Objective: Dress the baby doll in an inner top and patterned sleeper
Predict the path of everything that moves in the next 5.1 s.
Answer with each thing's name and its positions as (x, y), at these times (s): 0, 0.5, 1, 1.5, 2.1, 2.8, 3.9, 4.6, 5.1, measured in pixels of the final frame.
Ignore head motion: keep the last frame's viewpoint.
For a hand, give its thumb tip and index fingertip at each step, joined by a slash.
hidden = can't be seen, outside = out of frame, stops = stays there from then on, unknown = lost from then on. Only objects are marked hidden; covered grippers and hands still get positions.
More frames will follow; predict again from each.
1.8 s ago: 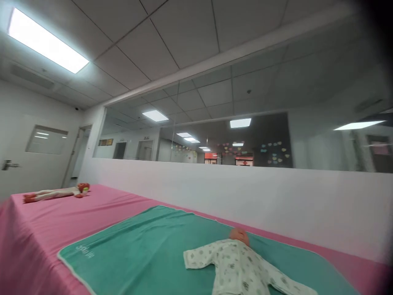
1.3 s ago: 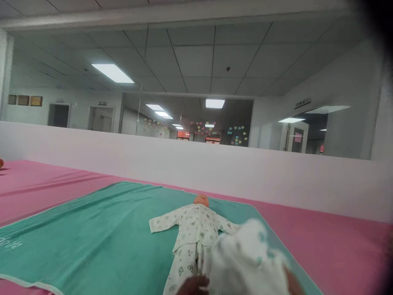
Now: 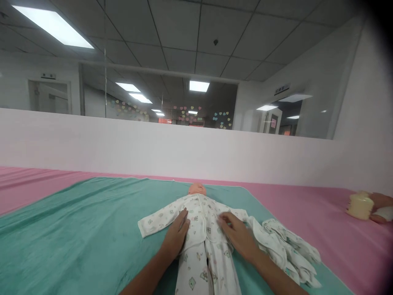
left hand: (189, 220)/(187, 211) (187, 219)/(186, 208) (196, 198)/(200, 193) (198, 201)/(203, 198) (194, 210)/(199, 204) (196, 210)/(200, 204) (195, 212)/(199, 204) (194, 213)/(200, 204) unknown
right hand: (224, 219)/(220, 220) (197, 195)/(199, 198) (200, 194)/(199, 200) (201, 199)/(202, 203) (201, 209)/(200, 209) (207, 203)/(206, 209) (206, 209)/(206, 211) (205, 207)/(204, 208) (204, 205)/(203, 206)

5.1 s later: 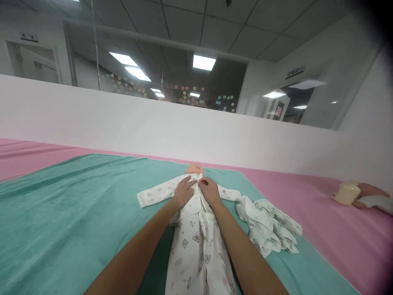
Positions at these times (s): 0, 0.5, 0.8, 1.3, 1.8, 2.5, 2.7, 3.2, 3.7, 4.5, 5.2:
right hand: (201, 182)/(200, 183) (201, 181)/(202, 182) (205, 186)/(207, 187) (197, 195)/(203, 202) (202, 195)/(206, 203) (205, 194)/(204, 197) (202, 195)/(202, 197) (201, 197)/(203, 202) (202, 194)/(201, 193) (198, 194)/(202, 197) (203, 194)/(203, 197)

